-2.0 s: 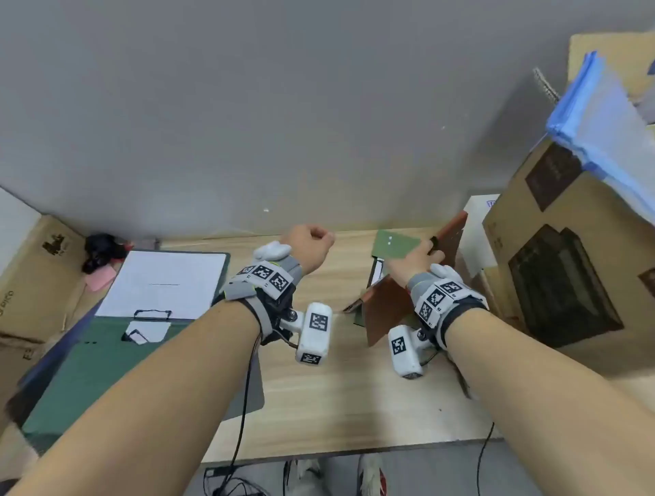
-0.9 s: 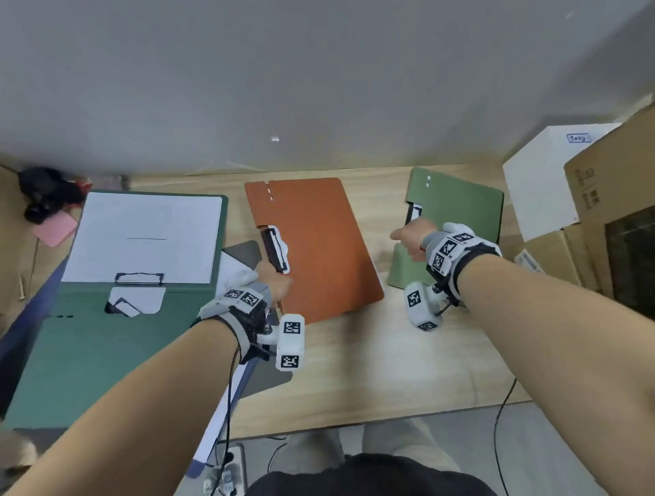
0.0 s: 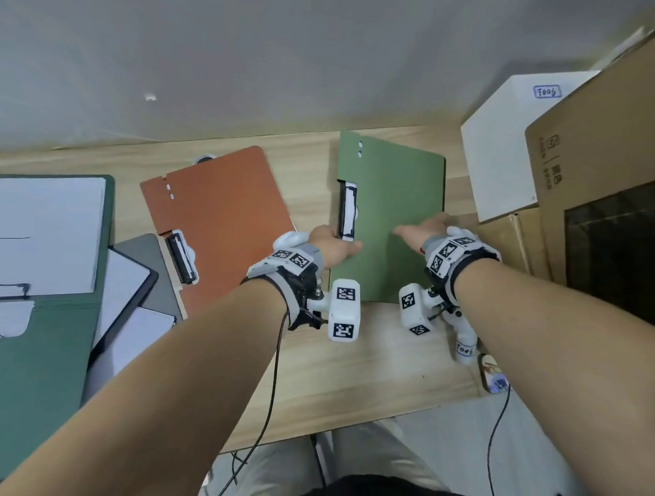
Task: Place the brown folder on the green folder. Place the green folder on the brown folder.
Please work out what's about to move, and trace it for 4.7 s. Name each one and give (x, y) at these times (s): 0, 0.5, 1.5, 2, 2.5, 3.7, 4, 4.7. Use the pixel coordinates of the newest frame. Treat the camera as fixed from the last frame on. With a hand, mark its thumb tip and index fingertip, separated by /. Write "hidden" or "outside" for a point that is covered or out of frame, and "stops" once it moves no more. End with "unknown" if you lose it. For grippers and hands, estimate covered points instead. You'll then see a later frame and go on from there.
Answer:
light green folder: (391, 217) (256, 223) (295, 232) (303, 200) (303, 200) hidden hidden hidden
dark green folder: (41, 299) (41, 299) (41, 299) (18, 303) outside (281, 230) (296, 227) (300, 234)
left hand: (356, 244)/(346, 241) (225, 272)/(210, 278) (248, 276)/(226, 251) unknown
right hand: (395, 232)/(448, 221) (295, 216)/(321, 209) (315, 246)/(354, 220) (79, 324)/(109, 288) (25, 336)/(27, 339) (326, 234)/(342, 231) (316, 234)/(347, 231) (293, 235)/(326, 208)

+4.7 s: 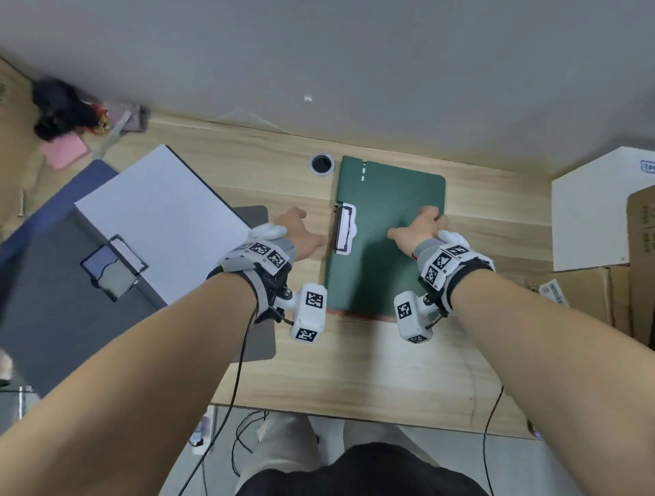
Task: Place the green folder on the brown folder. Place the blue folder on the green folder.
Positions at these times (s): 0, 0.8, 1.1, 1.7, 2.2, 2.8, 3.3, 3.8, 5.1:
dark green folder: (386, 237) (382, 219) stops
blue folder: (123, 258) (104, 266) (115, 246) (206, 234) (207, 238) (216, 225) (321, 227) (389, 232) (414, 211)
left hand: (328, 237)/(301, 214) (152, 318)/(129, 284) (173, 283)/(144, 265) (185, 242)/(164, 241) (155, 253)/(136, 251) (203, 266)/(198, 246) (264, 198)/(248, 207) (350, 227)/(338, 228) (342, 179)/(341, 192)
right hand: (389, 235)/(420, 220) (195, 244)/(213, 251) (208, 214)/(216, 213) (259, 207)/(258, 209) (264, 267)/(294, 258) (276, 231)/(274, 227) (385, 142)/(377, 162) (421, 244)/(434, 252) (469, 257)/(464, 224)

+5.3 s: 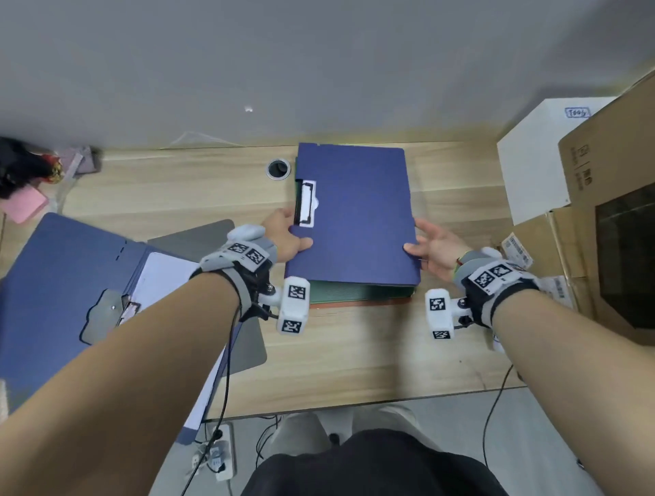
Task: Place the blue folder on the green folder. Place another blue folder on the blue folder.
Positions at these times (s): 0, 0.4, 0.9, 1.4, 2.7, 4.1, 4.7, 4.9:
blue folder: (118, 312) (118, 312) (118, 312) (142, 310) (166, 301) (293, 245) (357, 221) (359, 227)
left hand: (311, 241)/(291, 219) (318, 264)/(305, 251) (264, 261)/(239, 244) (157, 346)/(134, 325) (187, 324)/(169, 314) (254, 225)/(254, 242) (304, 235)/(274, 219) (329, 254)/(318, 238)
right hand: (406, 251)/(402, 223) (386, 256)/(394, 245) (322, 228)/(330, 211) (227, 296)/(242, 273) (239, 270)/(241, 269) (313, 187)/(311, 214) (400, 203)/(400, 194) (400, 211)/(402, 208)

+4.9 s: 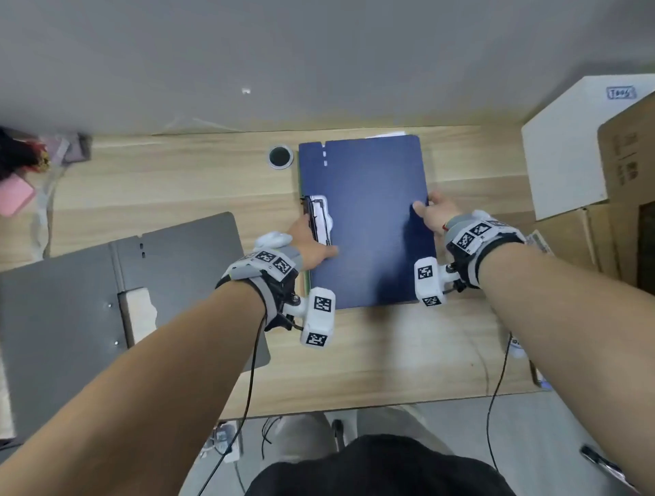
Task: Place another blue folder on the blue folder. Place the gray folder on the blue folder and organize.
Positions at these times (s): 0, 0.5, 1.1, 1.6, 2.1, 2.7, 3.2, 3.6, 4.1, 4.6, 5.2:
blue folder: (366, 221) (367, 223) (384, 195) (384, 195) (384, 195) (384, 195) hidden hidden hidden hidden hidden
gray folder: (121, 319) (121, 319) (141, 312) (148, 307) (199, 211) (287, 209) (366, 222) (364, 222) (354, 248) (333, 192) (304, 221)
left hand: (334, 252)/(323, 235) (331, 248)/(304, 217) (178, 331)/(148, 324) (165, 311)/(152, 302) (100, 245)/(96, 242) (234, 192)/(226, 209) (352, 229)/(317, 222) (362, 219)/(319, 217) (345, 231)/(305, 250) (304, 225)/(267, 192) (253, 232)/(193, 152)
right hand: (413, 204)/(414, 201) (392, 213)/(411, 207) (240, 279)/(249, 282) (224, 277)/(243, 266) (243, 199)/(232, 183) (328, 202)/(336, 198) (393, 211)/(411, 208) (393, 210)/(415, 216) (375, 225)/(397, 230) (374, 210)/(384, 180) (378, 138)/(362, 137)

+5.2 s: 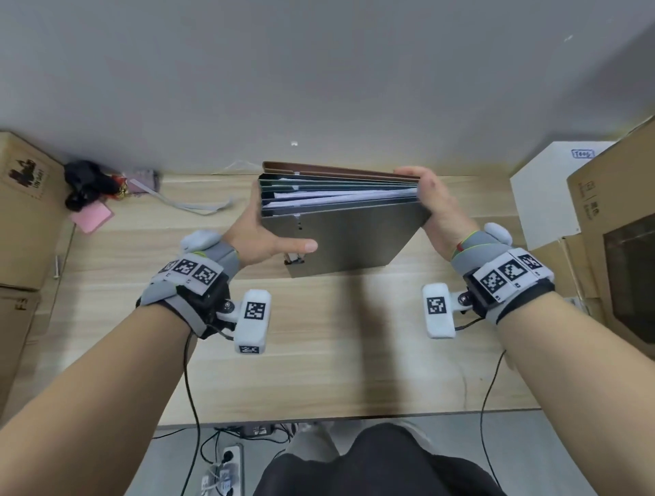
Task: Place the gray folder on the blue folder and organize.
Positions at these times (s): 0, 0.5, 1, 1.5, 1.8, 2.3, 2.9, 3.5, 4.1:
brown folder: (338, 171) (344, 177) (350, 182) (364, 148) (365, 187) (328, 151) hidden hidden hidden
gray folder: (343, 235) (346, 236) (348, 237) (362, 223) (360, 238) (333, 231) (194, 263) (192, 228) (193, 226)
left hand: (308, 239)/(266, 181) (315, 233)/(283, 191) (318, 248)/(302, 242) (330, 233)/(314, 228) (328, 247)/(316, 228) (306, 247)/(285, 247) (165, 250)/(153, 279) (166, 218)/(152, 235) (173, 221)/(148, 238)
right hand: (406, 172)/(392, 173) (394, 186)/(393, 184) (376, 241)/(388, 231) (399, 232)/(402, 222) (389, 243)/(399, 228) (360, 248)/(365, 239) (219, 263)/(229, 264) (210, 234)/(243, 243) (212, 226)/(250, 220)

